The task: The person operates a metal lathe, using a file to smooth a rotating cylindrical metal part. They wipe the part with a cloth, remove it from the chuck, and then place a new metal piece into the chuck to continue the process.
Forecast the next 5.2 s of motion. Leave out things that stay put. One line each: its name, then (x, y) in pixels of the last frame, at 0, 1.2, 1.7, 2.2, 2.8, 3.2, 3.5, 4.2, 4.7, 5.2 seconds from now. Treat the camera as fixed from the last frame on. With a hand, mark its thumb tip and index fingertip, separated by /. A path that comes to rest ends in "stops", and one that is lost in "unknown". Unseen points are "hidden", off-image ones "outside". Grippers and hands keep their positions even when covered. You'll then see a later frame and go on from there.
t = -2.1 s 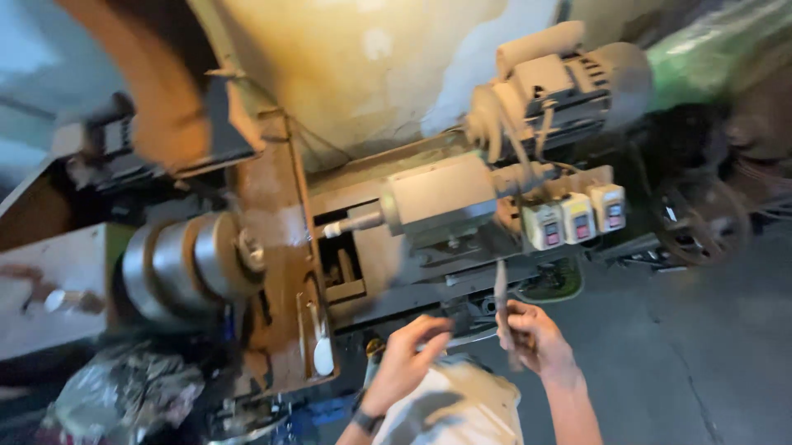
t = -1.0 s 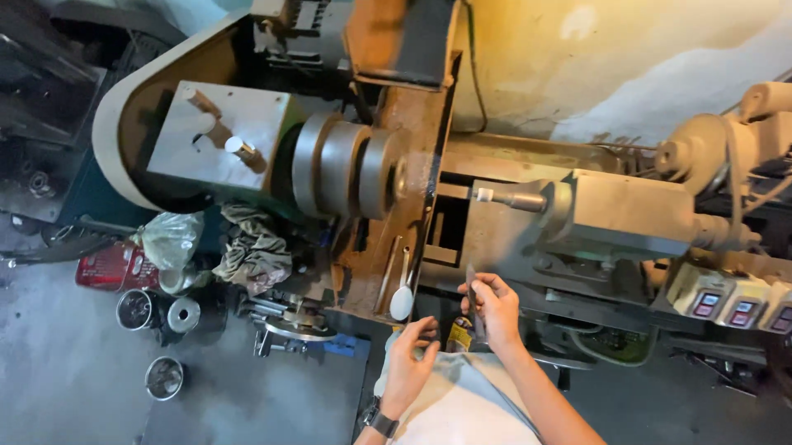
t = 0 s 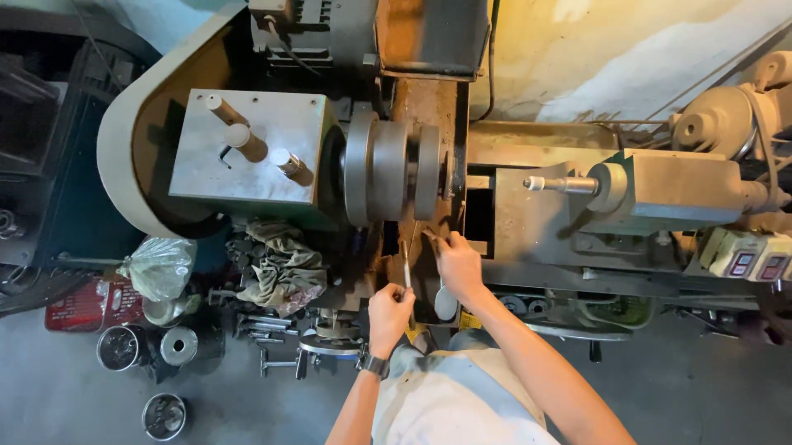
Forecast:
flat metal file: (434, 240) (483, 240) (475, 207) (469, 205) (477, 222) stops
thin metal rod: (407, 274) (447, 295) stops
left hand: (411, 289)/(404, 295) (355, 273)/(352, 265) (315, 182)/(301, 154) (348, 162)/(304, 135) (347, 161)/(303, 138) (340, 164)/(304, 141) (337, 160)/(304, 135) (339, 157)/(307, 135) stops
right hand: (439, 254)/(440, 243) (487, 235)/(474, 230) (476, 207)/(468, 194) (475, 219)/(460, 195) (475, 217)/(442, 201) stops

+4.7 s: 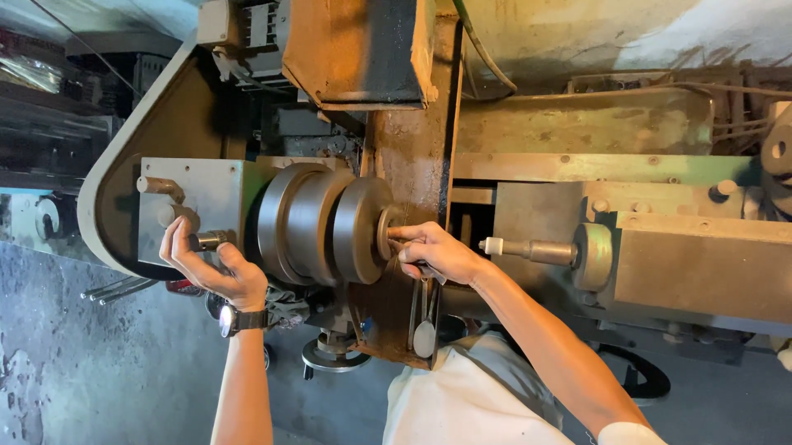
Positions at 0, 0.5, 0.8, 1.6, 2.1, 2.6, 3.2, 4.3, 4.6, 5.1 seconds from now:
flat metal file: (417, 261) (422, 263) (419, 261) (422, 262) (422, 265) (423, 272) stops
left hand: (221, 241)/(185, 220) (220, 241)/(182, 222) (224, 240)/(184, 221) (228, 239)/(190, 221) (231, 242)/(192, 224) (232, 243)/(194, 227) (233, 245)/(196, 231) stops

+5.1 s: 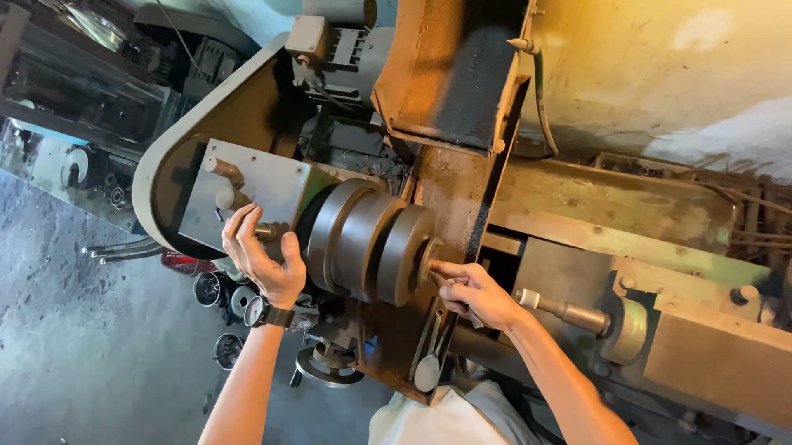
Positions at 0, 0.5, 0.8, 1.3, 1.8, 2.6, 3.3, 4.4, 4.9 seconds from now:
flat metal file: (455, 298) (455, 297) (454, 297) (455, 295) (455, 288) (481, 292) (452, 263) (448, 275) (449, 277)
right hand: (441, 291)/(422, 261) (440, 286)/(422, 259) (440, 290)/(419, 266) (440, 288)/(421, 264) (445, 295)/(427, 265) (488, 294)/(477, 288) (454, 262)/(449, 253) (448, 280)/(425, 248) (449, 280)/(425, 250)

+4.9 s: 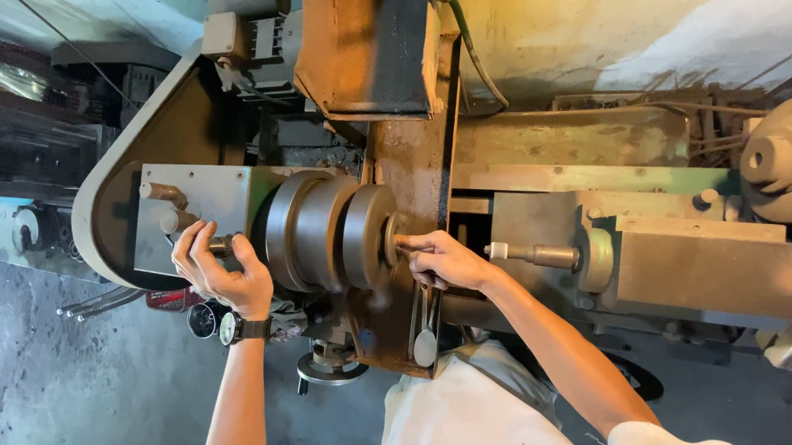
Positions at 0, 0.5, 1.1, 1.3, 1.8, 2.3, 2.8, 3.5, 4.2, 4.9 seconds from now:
flat metal file: (416, 262) (415, 260) (413, 255) (412, 256) (416, 260) (418, 261) (415, 263) (417, 262) (416, 261) (637, 307)
left hand: (236, 235)/(214, 225) (239, 234)/(216, 225) (240, 235)/(218, 225) (240, 235)/(219, 225) (241, 236)/(220, 226) (243, 239)/(220, 227) (243, 239)/(221, 227) (246, 237)/(226, 227) (247, 238)/(226, 228) (488, 350)/(492, 326)
right hand: (416, 265)/(388, 240) (413, 264)/(385, 241) (412, 264)/(382, 242) (411, 265)/(382, 241) (415, 268)/(385, 245) (421, 270)/(392, 244) (416, 270)/(387, 245) (416, 269)/(388, 243) (417, 270)/(389, 244) (660, 337)/(657, 335)

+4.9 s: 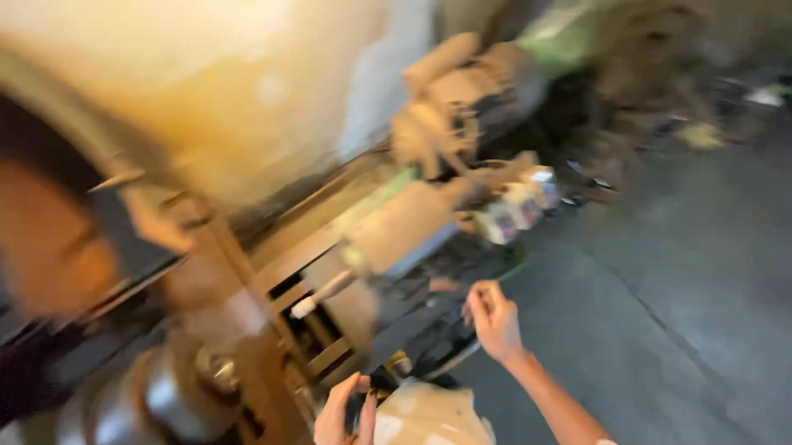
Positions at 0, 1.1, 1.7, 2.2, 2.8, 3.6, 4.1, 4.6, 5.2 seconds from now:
metal wrench: hidden hidden (301, 352) (305, 341) (294, 345) (271, 354) (268, 343) (296, 337) (272, 338)
round lathe chuck: (148, 402) (148, 402) (172, 383) (170, 379) (176, 373) (165, 384) (168, 391) (188, 374) (158, 395)
left hand: (371, 399)/(357, 376) outside/(283, 438) (104, 340)/(121, 345) (115, 331)/(124, 347) (119, 326)/(122, 345) (81, 350)/(85, 351) (115, 409)/(74, 407) (120, 344)/(113, 351) (195, 356)/(180, 348)
right hand: (472, 296)/(472, 296) (456, 285)/(462, 273) (307, 386)/(303, 375) (308, 364)/(306, 359) (287, 392)/(289, 369) (268, 382)/(257, 350) (278, 380)/(266, 353) (287, 359)/(278, 335) (271, 369)/(271, 353)

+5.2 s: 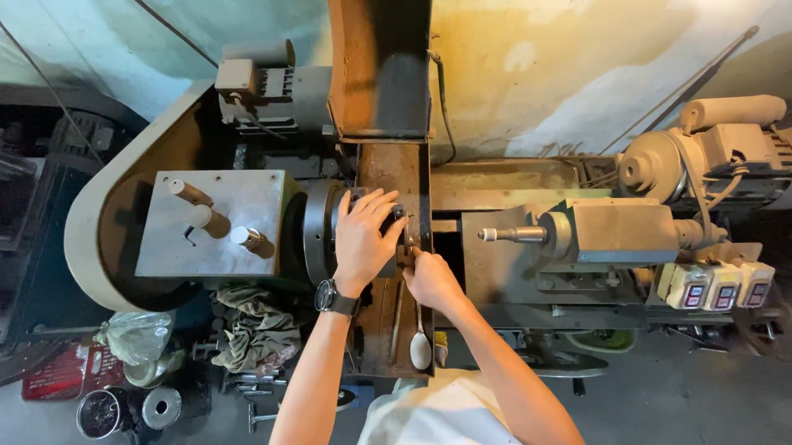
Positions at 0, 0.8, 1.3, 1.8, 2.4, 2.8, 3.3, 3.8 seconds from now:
metal wrench: (410, 251) (413, 234) (413, 295) (407, 316) (401, 332) (401, 332) (401, 332) hidden
small cylindrical metal part: (410, 235) (410, 235) (410, 235) (410, 235) (414, 238) (417, 227) (394, 272) outside
round lathe chuck: (353, 232) (353, 230) (352, 231) (355, 233) (353, 233) (350, 230) (324, 261) (324, 261)
left hand: (404, 219)/(395, 207) (402, 218)/(394, 208) (403, 219)/(393, 204) (405, 219)/(396, 208) (403, 218)/(395, 208) (402, 221)/(394, 205) (414, 284)/(408, 258) (336, 415)/(347, 413)
right hand: (406, 273)/(409, 262) (416, 252)/(411, 214) (412, 292)/(413, 288) (401, 306)/(406, 307) (420, 243)/(417, 234) (419, 225)/(418, 217) (442, 254)/(426, 248) (305, 342)/(312, 316)

